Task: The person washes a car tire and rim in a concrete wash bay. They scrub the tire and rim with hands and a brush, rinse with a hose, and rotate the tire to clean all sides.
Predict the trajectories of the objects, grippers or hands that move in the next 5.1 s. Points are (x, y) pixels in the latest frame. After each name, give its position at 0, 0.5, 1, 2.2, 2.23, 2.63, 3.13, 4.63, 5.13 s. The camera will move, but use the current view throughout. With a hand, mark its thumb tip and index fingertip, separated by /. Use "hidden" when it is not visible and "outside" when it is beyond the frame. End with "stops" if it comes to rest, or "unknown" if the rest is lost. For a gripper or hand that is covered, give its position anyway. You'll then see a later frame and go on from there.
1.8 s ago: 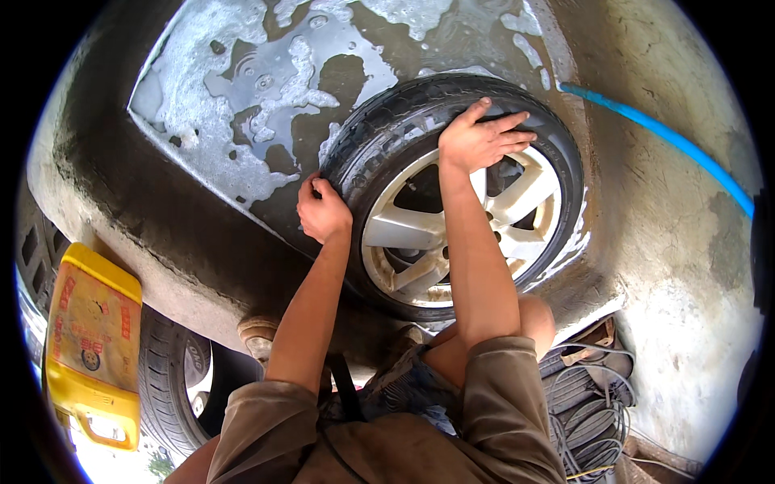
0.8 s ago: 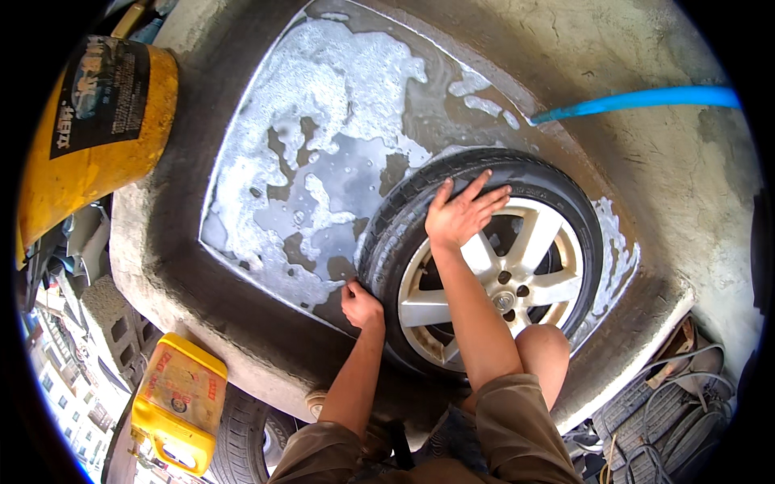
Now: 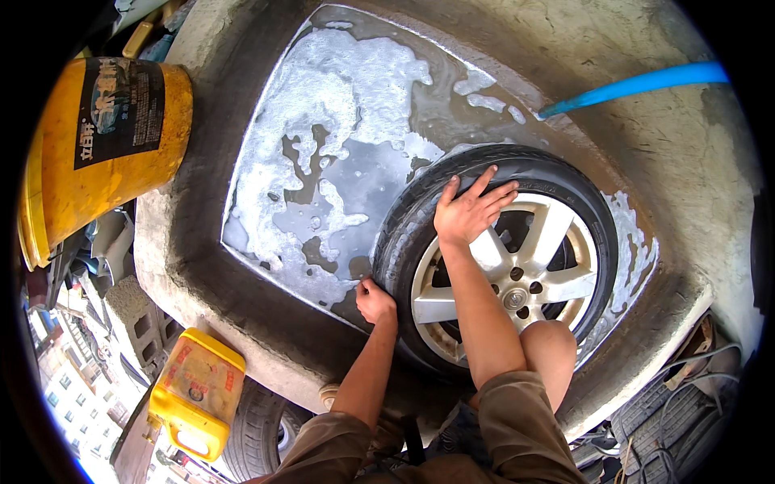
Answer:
black car tire on silver alloy rim: (500, 266) (499, 266) (498, 266) (452, 269) (449, 267) (434, 264) (432, 280) (510, 253) (520, 272)
left hand: (367, 278)/(368, 279) (365, 280)/(367, 279) (364, 280)/(368, 279) (377, 285)/(377, 283) (378, 285)/(377, 283) (383, 292)/(380, 283) (386, 287)/(380, 279) (427, 191)/(429, 179) (430, 186)/(423, 175)

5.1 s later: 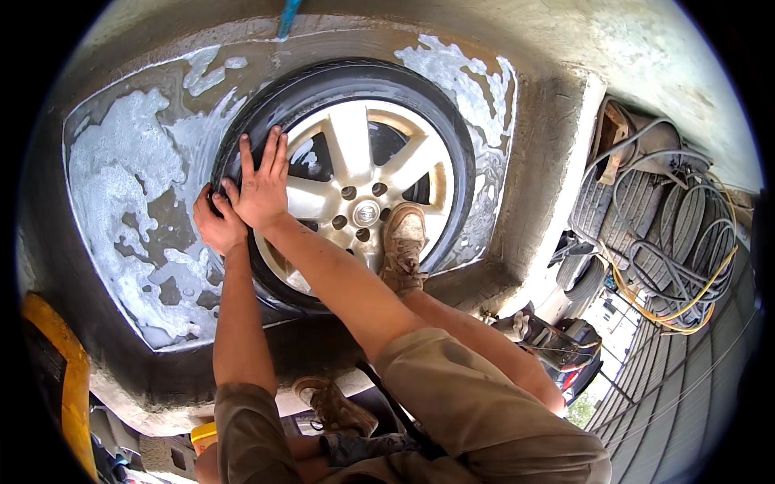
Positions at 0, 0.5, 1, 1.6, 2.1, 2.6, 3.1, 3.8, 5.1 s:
black car tire on silver alloy rim: (349, 191) (338, 192) (345, 196) (322, 186) (305, 159) (313, 155) (323, 162) (328, 185) (353, 205)
left hand: (217, 192)/(209, 185) (204, 158)/(180, 152) (310, 67)/(276, 42) (305, 80)/(283, 35) (278, 76)/(275, 36) (291, 57)/(305, 31) (291, 55)/(307, 27) (305, 90)/(285, 44) unknown
right hand: (229, 181)/(250, 135) (448, 331)/(446, 319) (419, 430)/(401, 427) (448, 468)/(433, 459) outside/(434, 473) (443, 467)/(440, 450) (449, 459)/(438, 453) (443, 480)/(440, 480) outside

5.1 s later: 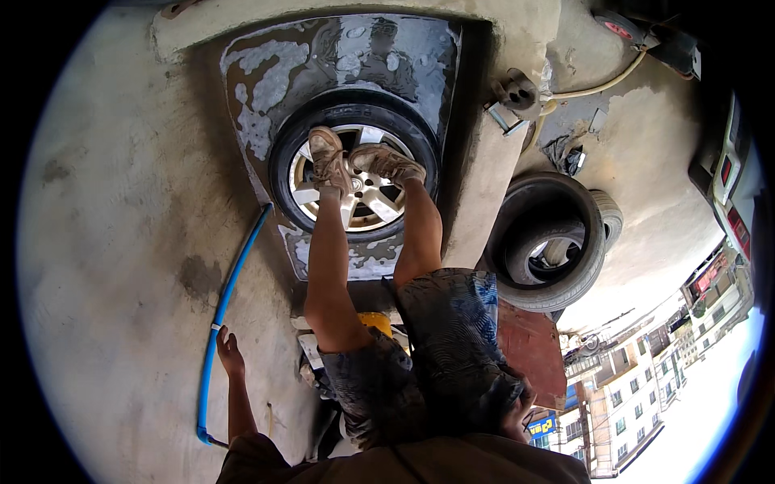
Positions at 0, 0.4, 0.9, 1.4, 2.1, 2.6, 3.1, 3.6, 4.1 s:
left hand: (232, 335)/(225, 327) (306, 315)/(303, 297) (244, 304)/(240, 287) (241, 318)/(237, 303) (229, 323)/(223, 306) (233, 309)/(223, 279) (268, 268)/(272, 224) (299, 225)/(307, 183) (383, 349)/(389, 326)
right hand: (510, 384)/(506, 373) (455, 385)/(459, 367) (413, 413)/(414, 395) (425, 403)/(439, 389) (407, 415)/(411, 402) (412, 406)/(422, 386) (402, 376)/(413, 361) (346, 401)/(360, 390) (366, 382)/(375, 374)

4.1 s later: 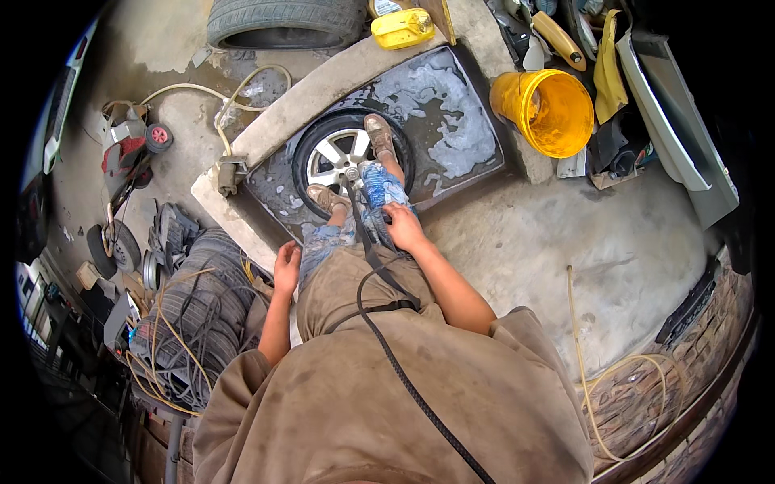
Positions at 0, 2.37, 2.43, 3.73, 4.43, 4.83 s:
left hand: (297, 249)/(294, 242) (337, 272)/(337, 271) (340, 271)/(341, 269) (283, 262)/(286, 261) (295, 263)/(298, 263) (292, 259)/(296, 258)
right hand: (382, 223)/(381, 209) (313, 184)/(307, 181) (301, 179)/(299, 179) (249, 146)/(255, 140) (251, 151)/(255, 148) (242, 155)/(243, 150)

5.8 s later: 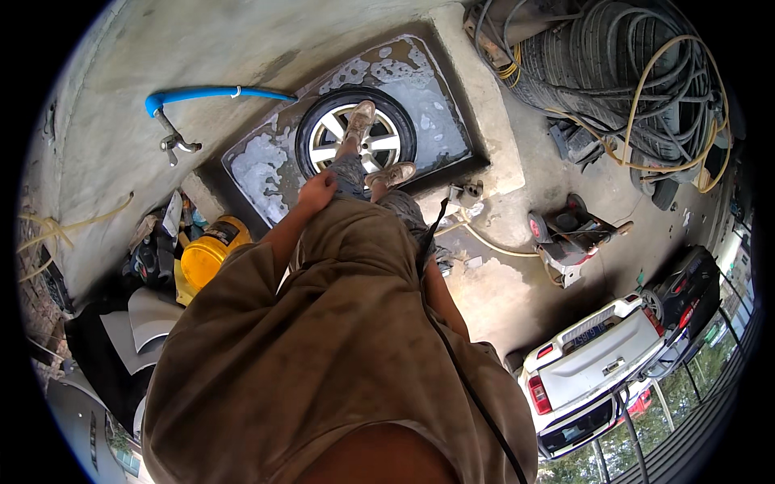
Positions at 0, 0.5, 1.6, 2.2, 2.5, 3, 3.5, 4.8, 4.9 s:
left hand: (334, 184)/(333, 176) (318, 150)/(317, 144) (316, 128)/(315, 123) (310, 123)/(309, 120) (309, 124)/(309, 118) (308, 122)/(307, 113) (318, 125)/(317, 118) (337, 170)/(331, 167) (338, 173)/(331, 170)
right hand: (423, 239)/(426, 234) (396, 222)/(406, 221) (387, 222)/(398, 220) (386, 215)/(396, 213) (383, 208)/(393, 205) (385, 196)/(395, 194) (392, 195)/(402, 192) (463, 173)/(461, 168) (467, 172)/(464, 170)

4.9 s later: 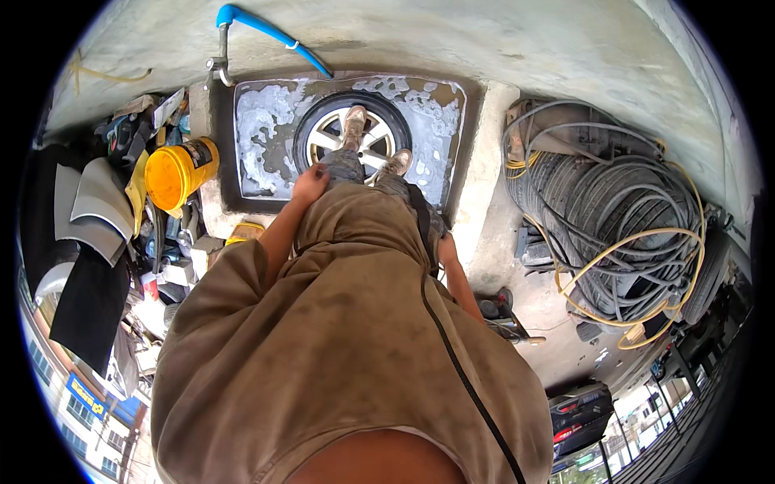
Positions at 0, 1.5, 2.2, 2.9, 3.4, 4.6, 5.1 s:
metal water tap handle: (214, 65) (214, 65) (229, 58) (227, 67) (229, 69) (243, 59) (216, 73)
left hand: (327, 174)/(323, 167) (237, 145)/(238, 140) (236, 80)/(239, 66) (239, 86)/(241, 67) (245, 89)/(250, 64) (268, 73)/(266, 53) (223, 79)/(219, 73)
right hand: (430, 233)/(429, 228) (359, 200)/(365, 197) (373, 189)/(377, 188) stops

